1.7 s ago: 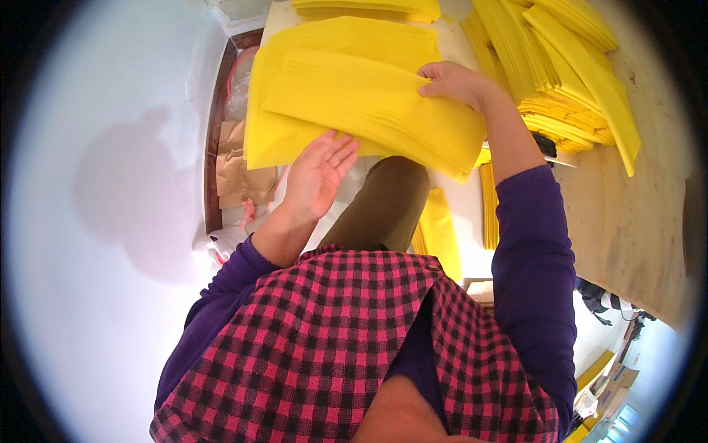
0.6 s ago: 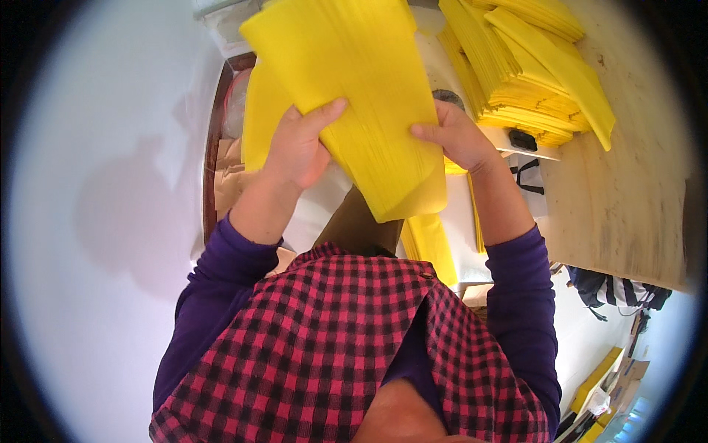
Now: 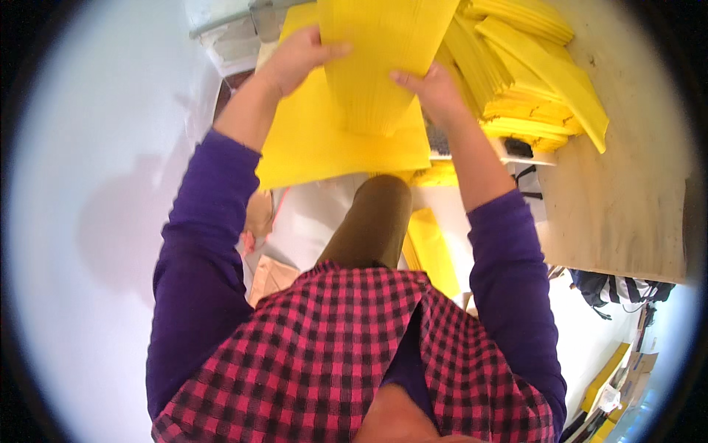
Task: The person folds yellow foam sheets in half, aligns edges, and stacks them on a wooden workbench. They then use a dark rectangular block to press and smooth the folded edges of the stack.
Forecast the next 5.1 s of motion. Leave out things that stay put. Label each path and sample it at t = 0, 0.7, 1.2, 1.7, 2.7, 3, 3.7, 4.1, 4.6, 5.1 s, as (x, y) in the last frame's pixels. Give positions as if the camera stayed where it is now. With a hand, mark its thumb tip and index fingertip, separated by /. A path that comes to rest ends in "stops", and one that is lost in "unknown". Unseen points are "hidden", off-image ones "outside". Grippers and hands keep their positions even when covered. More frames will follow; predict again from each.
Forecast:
thin bundle of folded yellow sheets: (376, 50) (375, 51) (381, 63) (515, 54) (558, 74) (561, 80) (557, 78) stops
left hand: (348, 36)/(356, 26) (346, 19)/(357, 17) (353, 30)/(356, 18) (466, 3)/outside (523, 44)/(514, 34) (509, 36)/(498, 29) (500, 40)/(486, 30) (494, 44)/(463, 25) (399, 62)/(384, 36) (279, 135)/(274, 114)
right hand: (392, 64)/(390, 56) (402, 43)/(392, 35) (430, 99)/(419, 88) (572, 143)/(564, 132) (597, 118)/(593, 117) (596, 118)/(593, 120) (600, 106)/(600, 107) (605, 115)/(604, 112) (604, 125)/(604, 121) (626, 133)/(628, 129)

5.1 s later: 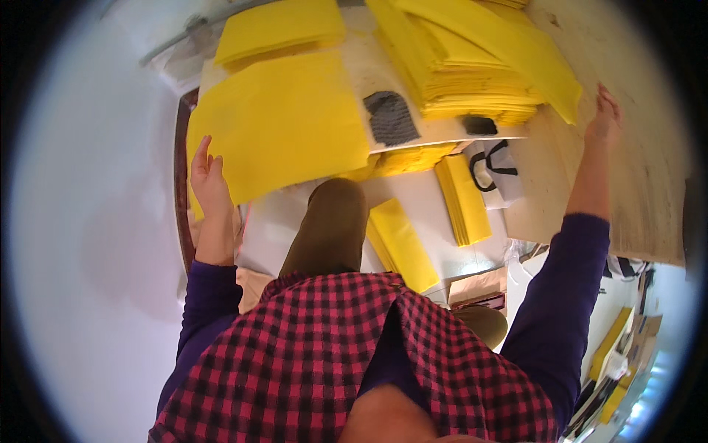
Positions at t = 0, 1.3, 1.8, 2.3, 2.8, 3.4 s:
left hand: (218, 158)/(210, 138) (230, 114)/(222, 99) (244, 90)/(238, 77) (267, 66)/(264, 59) (266, 61)/(265, 54) (259, 72)/(253, 68)
right hand: (601, 95)/(602, 91) (347, 167)/(327, 142) (339, 159)/(325, 133) (337, 160)/(324, 136) (338, 151)/(326, 132) (340, 159)/(328, 135)

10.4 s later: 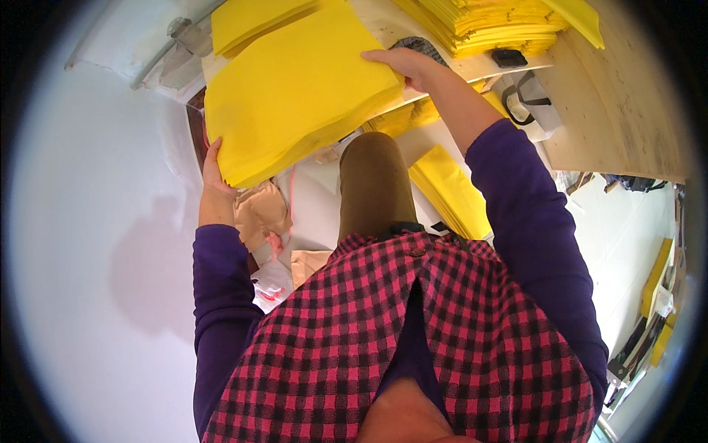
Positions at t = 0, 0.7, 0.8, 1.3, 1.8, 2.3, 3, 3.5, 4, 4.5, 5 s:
wide stack of flat yellow sheets: (297, 91) (299, 88) (298, 90) (299, 91) (305, 91) (303, 91) (301, 87) (301, 88) (288, 71) outside outside
left hand: (220, 139)/(236, 132) (222, 137)/(240, 132) (221, 139)/(238, 133) (221, 140)/(237, 132) (221, 141)/(236, 134) (220, 140)/(236, 133) (216, 132)/(234, 123) (223, 131)/(238, 126) (195, 134)/(208, 121) (150, 33)/(164, 24) (186, 15)/(197, 10)
right hand: (362, 55)/(363, 64) (375, 71)/(371, 78) (372, 70)/(370, 77) (370, 72)/(373, 79) (420, 73)/(418, 88) (419, 74)/(391, 91) (379, 59)/(371, 72) (374, 66)/(367, 77) (366, 26)/(358, 27) outside outside

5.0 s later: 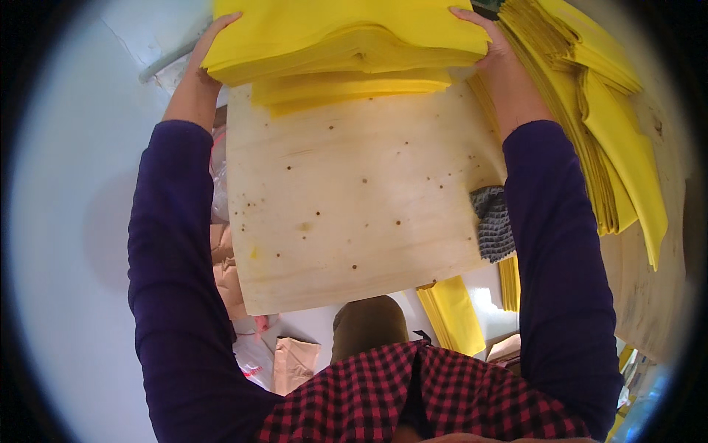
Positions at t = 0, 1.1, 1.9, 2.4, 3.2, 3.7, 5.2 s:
wide stack of flat yellow sheets: (348, 24) (355, 44) stops
dark gray knitted cloth: (492, 223) (486, 210) (283, 175) (236, 128) stops
left hand: (234, 15)/(250, 14) (302, 234)/(284, 206) (328, 239)/(304, 211) (335, 241)/(305, 211) (324, 227)/(300, 201) (302, 216)/(286, 192) (435, 313)/(415, 307)
right hand: (467, 10)/(443, 7) (485, 222)/(494, 202) (285, 169)/(282, 154) (238, 138)/(252, 118) unknown

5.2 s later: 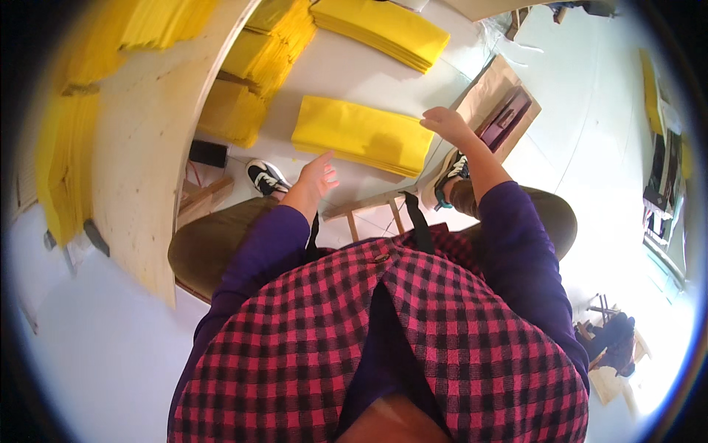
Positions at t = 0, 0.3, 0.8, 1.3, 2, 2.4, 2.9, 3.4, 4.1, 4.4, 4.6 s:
thick bundle of folded yellow sheets: (363, 135) (363, 135) (357, 136) (357, 139) (356, 141) (359, 139) (379, 93) (193, 393) (163, 418) (158, 390) (140, 360)
left hand: (331, 150)/(324, 159) (341, 151)/(336, 170) (343, 144)/(348, 148) (339, 144)/(348, 144) (339, 142)/(344, 146) (337, 140)/(344, 143) (315, 101)/(362, 73) (133, 296)/(117, 229) unknown
right hand: (421, 121)/(425, 116) (390, 133)/(396, 113) (374, 138)/(372, 123) (374, 146)/(373, 133) (372, 146)/(364, 143) (374, 143)/(366, 138) (425, 148)/(445, 103) (329, 422)/outside outside unknown

